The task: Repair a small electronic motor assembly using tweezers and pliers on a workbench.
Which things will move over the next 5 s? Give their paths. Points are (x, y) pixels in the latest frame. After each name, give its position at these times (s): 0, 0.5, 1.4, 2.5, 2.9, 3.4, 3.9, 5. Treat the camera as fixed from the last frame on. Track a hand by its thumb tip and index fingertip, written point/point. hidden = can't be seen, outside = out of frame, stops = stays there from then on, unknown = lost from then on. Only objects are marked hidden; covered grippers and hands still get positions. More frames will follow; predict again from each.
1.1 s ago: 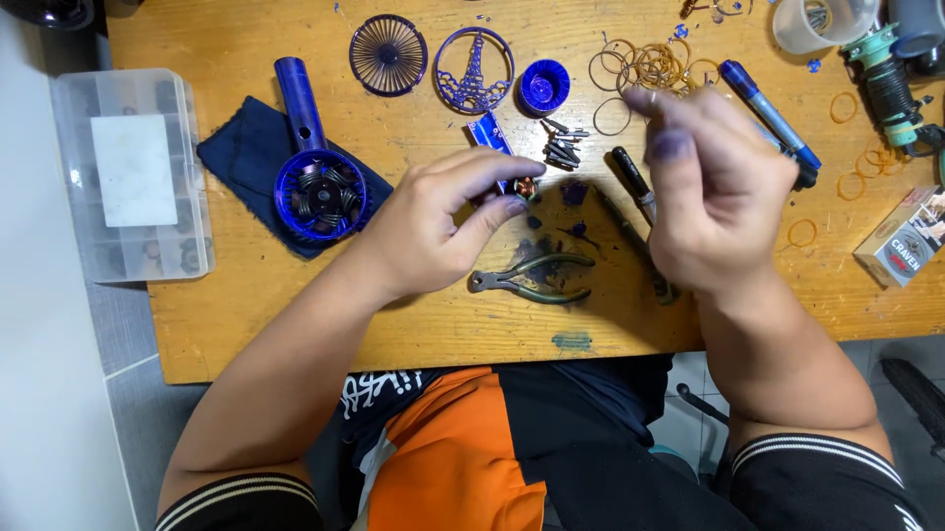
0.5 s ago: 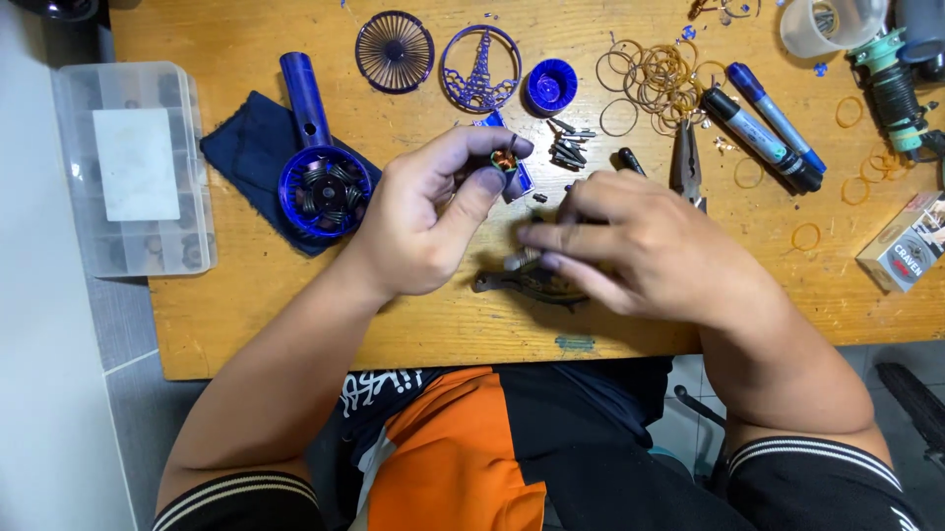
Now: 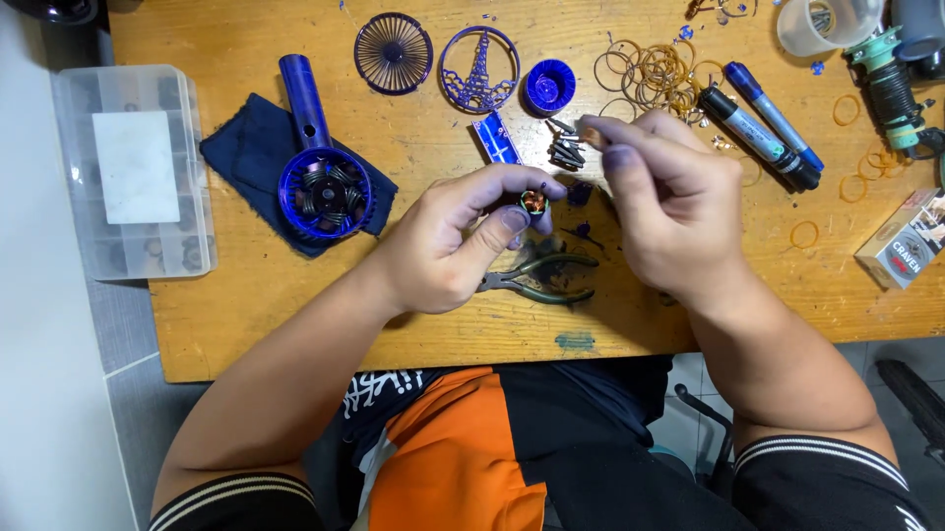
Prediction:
small motor stator with copper coils: (533, 202) (517, 190) (548, 220) (538, 226) (523, 164) (557, 246) (520, 151) (513, 150)
thin copper wire: (591, 137) hidden hidden hidden (627, 271) (620, 260) (613, 251) (609, 267)
left hand: (523, 214)/(556, 194) (512, 202)/(531, 179) (542, 230)/(567, 194) (535, 240)/(555, 198) (513, 176)/(530, 138) (541, 249)/(571, 222) (514, 174)/(526, 127) (501, 165)/(519, 123)
right hand: (612, 147)/(589, 122) (556, 241)/(549, 229) (593, 139)/(592, 119) (583, 192)/(582, 184) (644, 248)/(607, 234) (610, 136)/(592, 120) (640, 235)/(629, 236) (635, 256)/(623, 222)

